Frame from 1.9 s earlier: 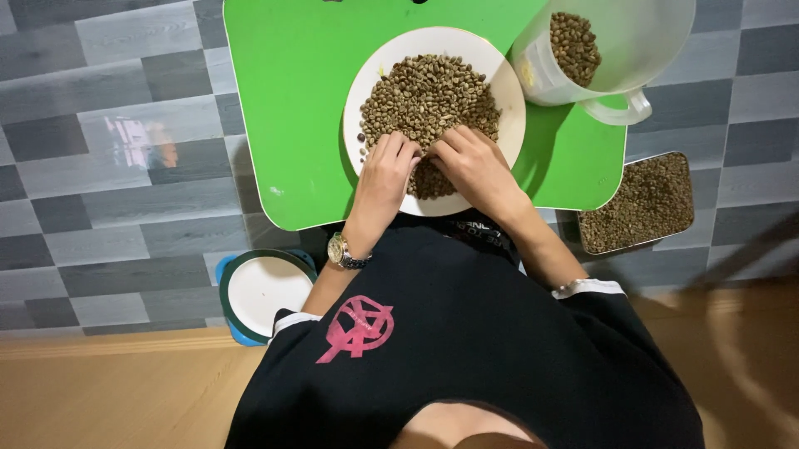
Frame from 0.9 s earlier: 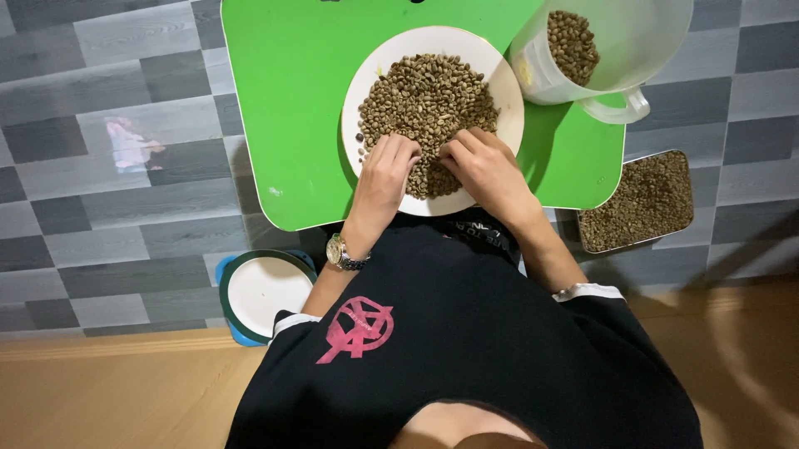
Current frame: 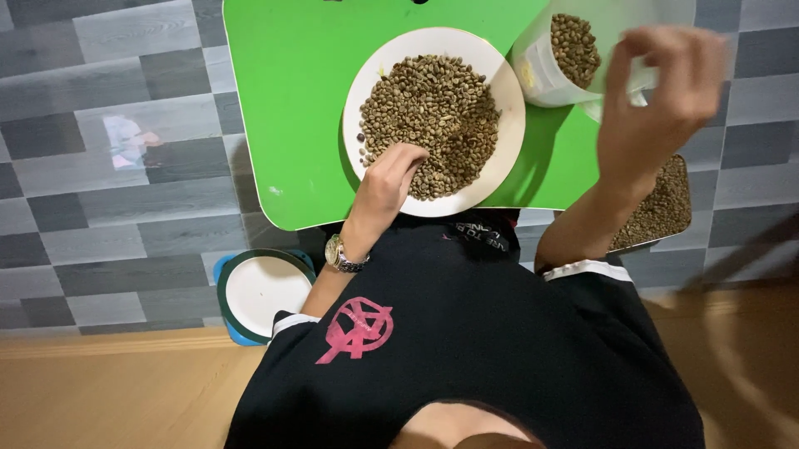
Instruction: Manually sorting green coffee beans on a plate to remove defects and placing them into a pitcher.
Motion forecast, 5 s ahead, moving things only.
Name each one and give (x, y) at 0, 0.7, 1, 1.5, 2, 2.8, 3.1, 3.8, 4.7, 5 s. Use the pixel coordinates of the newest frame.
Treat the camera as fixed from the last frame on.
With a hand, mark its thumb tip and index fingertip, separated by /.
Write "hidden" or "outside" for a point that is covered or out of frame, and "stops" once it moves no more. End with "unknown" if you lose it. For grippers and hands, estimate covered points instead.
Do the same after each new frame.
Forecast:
green coffee bean: hidden (425, 168) (426, 169) (487, 138) (619, 67) hidden hidden hidden hidden hidden
green coffee bean: hidden hidden hidden hidden hidden (426, 150) (422, 156) (425, 159) (624, 45) hidden
left hand: (419, 166)/(426, 153) (429, 175)/(424, 165) (429, 174)/(418, 156) (423, 158)/(416, 128) (410, 156)/(412, 139) (425, 153)/(428, 148) (421, 156)/(413, 151) (424, 160)/(419, 164) (431, 173)/(428, 167) (432, 173)/(429, 165)
right hand: (627, 28)/(629, 36) (434, 169)/(428, 166) (437, 164)/(433, 170) (491, 129)/(490, 131) (616, 60)/(624, 76) (466, 135)/(466, 136) (428, 158)/(429, 152) (429, 157)/(430, 160) (627, 41)/(629, 49) (517, 111)/(518, 116)

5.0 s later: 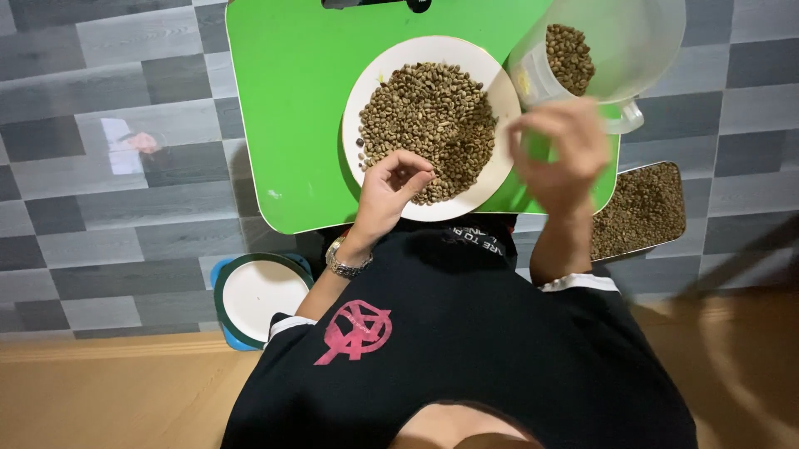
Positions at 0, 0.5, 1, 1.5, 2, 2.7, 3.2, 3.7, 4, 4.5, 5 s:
green coffee bean: (432, 172) (419, 169) (447, 161) (621, 76) hidden hidden hidden hidden hidden hidden hidden
green coffee bean: hidden hidden hidden hidden hidden hidden hidden (423, 150) (428, 147) (526, 101) hidden
left hand: (431, 176)/(428, 167) (421, 167)/(420, 172) (425, 175)/(425, 157) (388, 195)/(384, 162) (396, 180)/(398, 167) (407, 170)/(408, 166) (408, 161)/(413, 155) (410, 159)/(413, 155) (413, 159)/(417, 157) (413, 166)/(418, 158) (422, 171)/(420, 164)
right hand: (515, 115)/(516, 119) (426, 166)/(423, 164) (455, 157)/(452, 158) (626, 69)/(624, 78) (661, 53)/(671, 41) (435, 161)/(435, 114) (430, 151)/(435, 141) (427, 151)/(432, 147) (431, 145)/(427, 144) (531, 90)/(528, 105) (499, 114)/(508, 115)

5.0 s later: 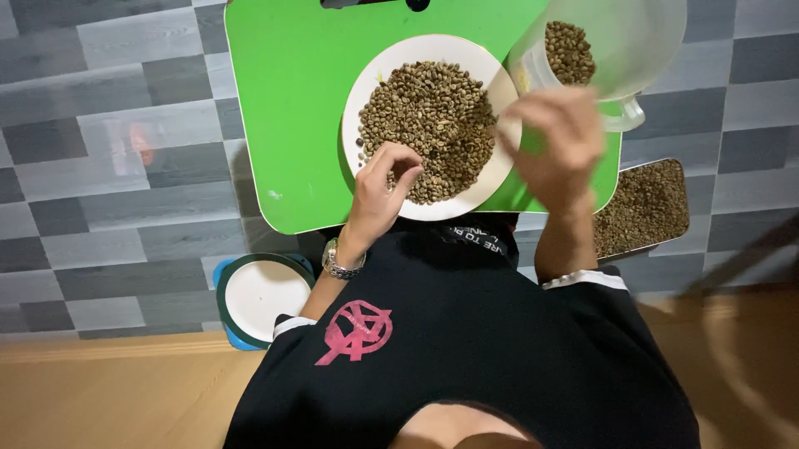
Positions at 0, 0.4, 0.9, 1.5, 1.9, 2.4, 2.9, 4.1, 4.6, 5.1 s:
green coffee bean: hidden (417, 172) (464, 140) hidden hidden hidden hidden hidden hidden hidden
green coffee bean: hidden hidden hidden (425, 176) (411, 162) (433, 159) (595, 72) hidden hidden hidden
left hand: (423, 170)/(421, 163) (422, 171)/(410, 167) (427, 177)/(411, 168) (421, 180)/(406, 170) (407, 166)/(393, 159) (419, 164)/(421, 156) (415, 159)/(415, 140) (424, 159)/(430, 156) (426, 164)/(430, 158) (429, 167)/(427, 155)
right hand: (500, 113)/(509, 113) (424, 169)/(419, 167) (469, 135)/(465, 138) (529, 104)/(532, 100) (416, 164)/(415, 159) (438, 156)/(441, 154) (589, 61)/(604, 73) (436, 164)/(429, 154) (431, 166)/(427, 162) (432, 164)/(433, 162)

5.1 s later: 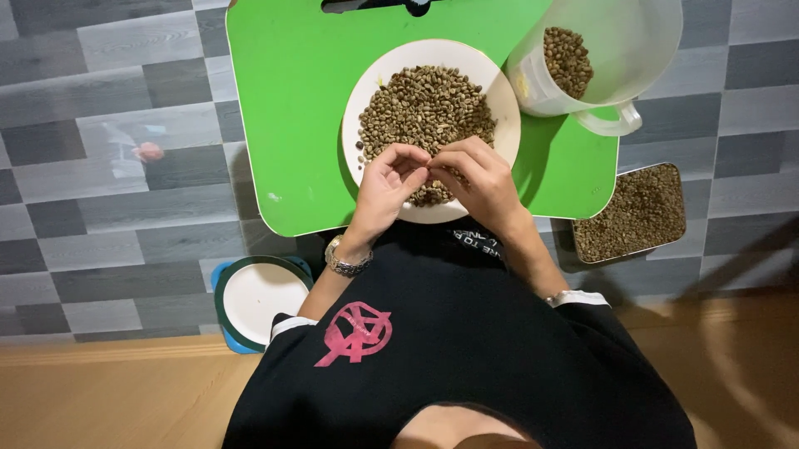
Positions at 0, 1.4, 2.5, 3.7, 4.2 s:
left hand: (428, 168)/(426, 156) (420, 165)/(421, 157) (425, 169)/(415, 158) (418, 170)/(403, 162) (424, 171)/(415, 161)
right hand: (432, 165)/(433, 163) (442, 155)/(442, 150) (438, 161)/(440, 161) (421, 168)/(422, 161) (429, 166)/(429, 170)

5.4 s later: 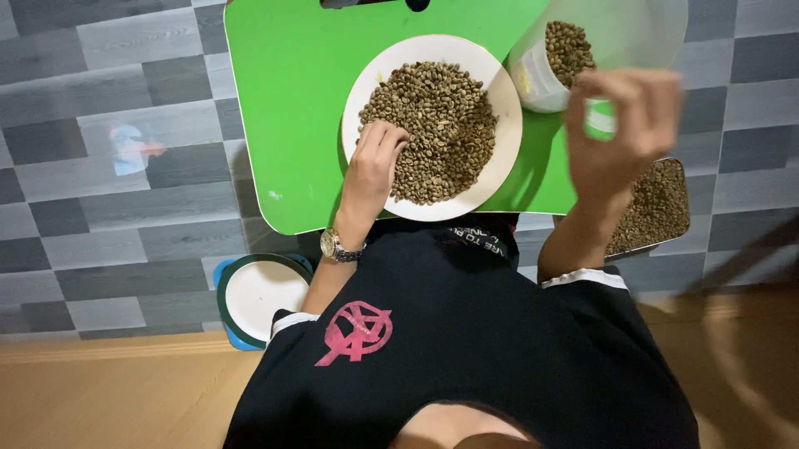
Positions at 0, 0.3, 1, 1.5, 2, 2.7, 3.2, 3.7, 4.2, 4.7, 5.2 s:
green coffee bean: hidden (417, 145) (420, 159) (441, 153) (618, 43) hidden hidden hidden hidden hidden hidden
green coffee bean: hidden hidden hidden hidden hidden (421, 160) (424, 164) (558, 107) hidden hidden hidden
left hand: (404, 144)/(407, 137) (418, 147)/(419, 142) (421, 159)/(422, 154) stops
right hand: (579, 77)/(582, 82) (453, 145)/(450, 135) (426, 158)/(424, 158) (446, 152)/(443, 152) (617, 36)/(622, 36) (428, 158)/(424, 157) (430, 164)/(431, 165) (562, 91)/(561, 99) (571, 85)/(570, 92) (420, 165)/(422, 163) (422, 163)/(424, 163)

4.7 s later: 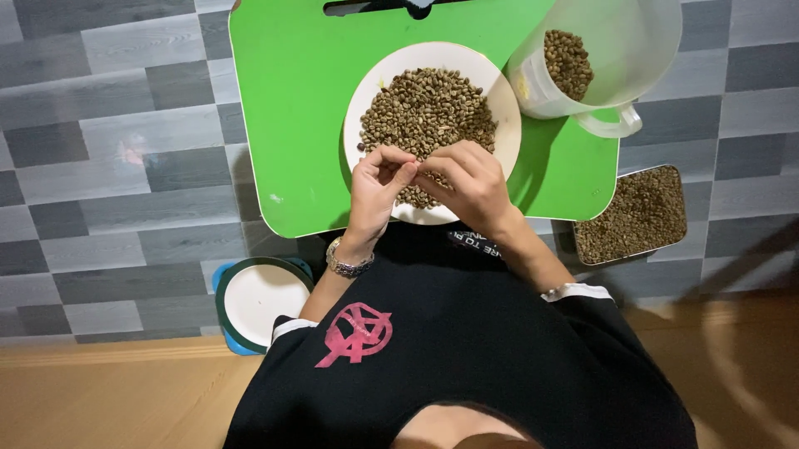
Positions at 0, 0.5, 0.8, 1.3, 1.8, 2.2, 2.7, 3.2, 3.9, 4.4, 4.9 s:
green coffee bean: (417, 165) (418, 163) (420, 163) (473, 132) (625, 68) (636, 57) hidden hidden hidden hidden hidden
green coffee bean: hidden hidden hidden hidden hidden hidden hidden (423, 172) (433, 171) (613, 76) hidden
left hand: (415, 164)/(413, 159) (417, 166)/(416, 159) (421, 167)/(419, 160) (419, 165)/(423, 158) (421, 172)/(428, 165) (421, 174)/(428, 170) (426, 173)/(426, 156) (427, 174)/(419, 160) (432, 178)/(425, 165) (412, 165)/(417, 161) (406, 164)/(412, 155)
right hand: (418, 167)/(421, 165) (421, 165)/(422, 165) (426, 163)/(424, 162) (482, 126)/(474, 127) (624, 58)/(631, 60) (636, 49)/(640, 53) (534, 103)/(531, 109) (434, 171)/(430, 165) (440, 172)/(440, 170) (618, 70)/(620, 77) (556, 97)/(560, 106)

